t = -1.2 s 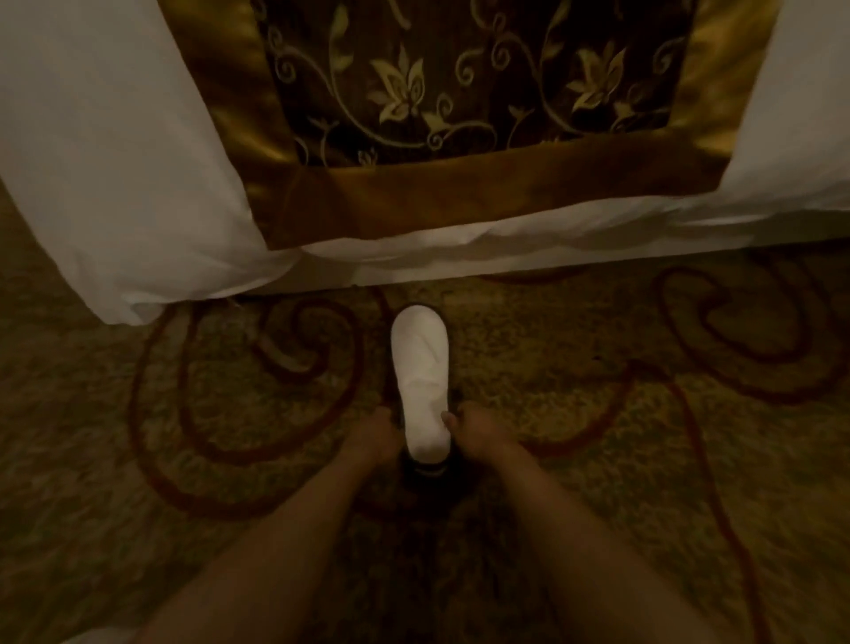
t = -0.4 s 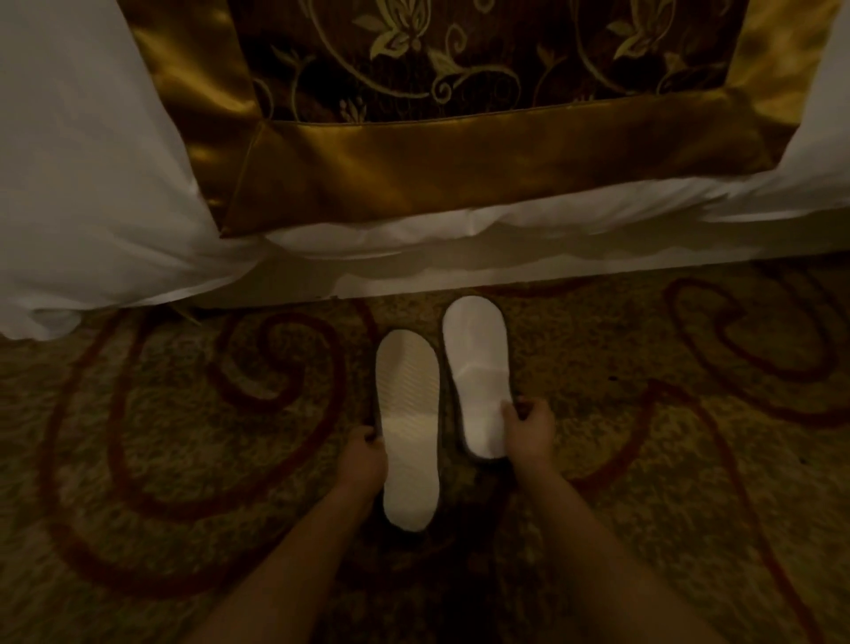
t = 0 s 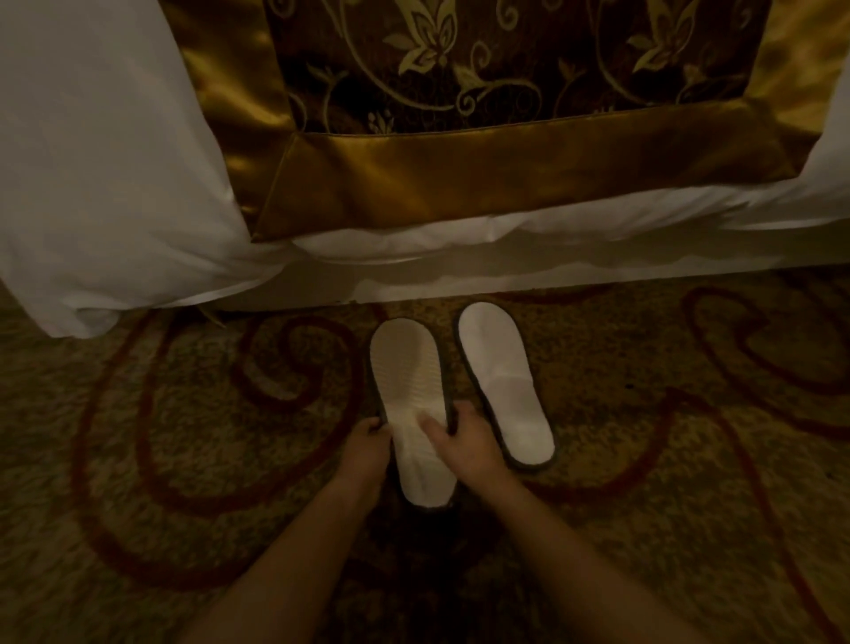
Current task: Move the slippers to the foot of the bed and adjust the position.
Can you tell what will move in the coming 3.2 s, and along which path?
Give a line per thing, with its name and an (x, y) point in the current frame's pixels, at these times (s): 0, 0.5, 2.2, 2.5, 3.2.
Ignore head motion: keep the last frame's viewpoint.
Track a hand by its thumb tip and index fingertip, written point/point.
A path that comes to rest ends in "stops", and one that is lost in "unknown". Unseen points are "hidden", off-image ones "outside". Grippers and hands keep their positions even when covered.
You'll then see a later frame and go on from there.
white slipper with dark trim: (506, 385) (506, 385) (506, 385) (506, 385) (445, 393)
white slipper with dark trim: (413, 409) (356, 359) (362, 398) (367, 399) (370, 427)
left hand: (384, 425)/(377, 416) (367, 378)/(354, 368) (362, 481)/(344, 460) (358, 477)/(334, 455) (389, 363)/(385, 325)
right hand: (423, 411)/(439, 406) (364, 443)/(374, 413) (391, 420)/(407, 392) (406, 403)/(434, 386) (484, 431)/(489, 358)

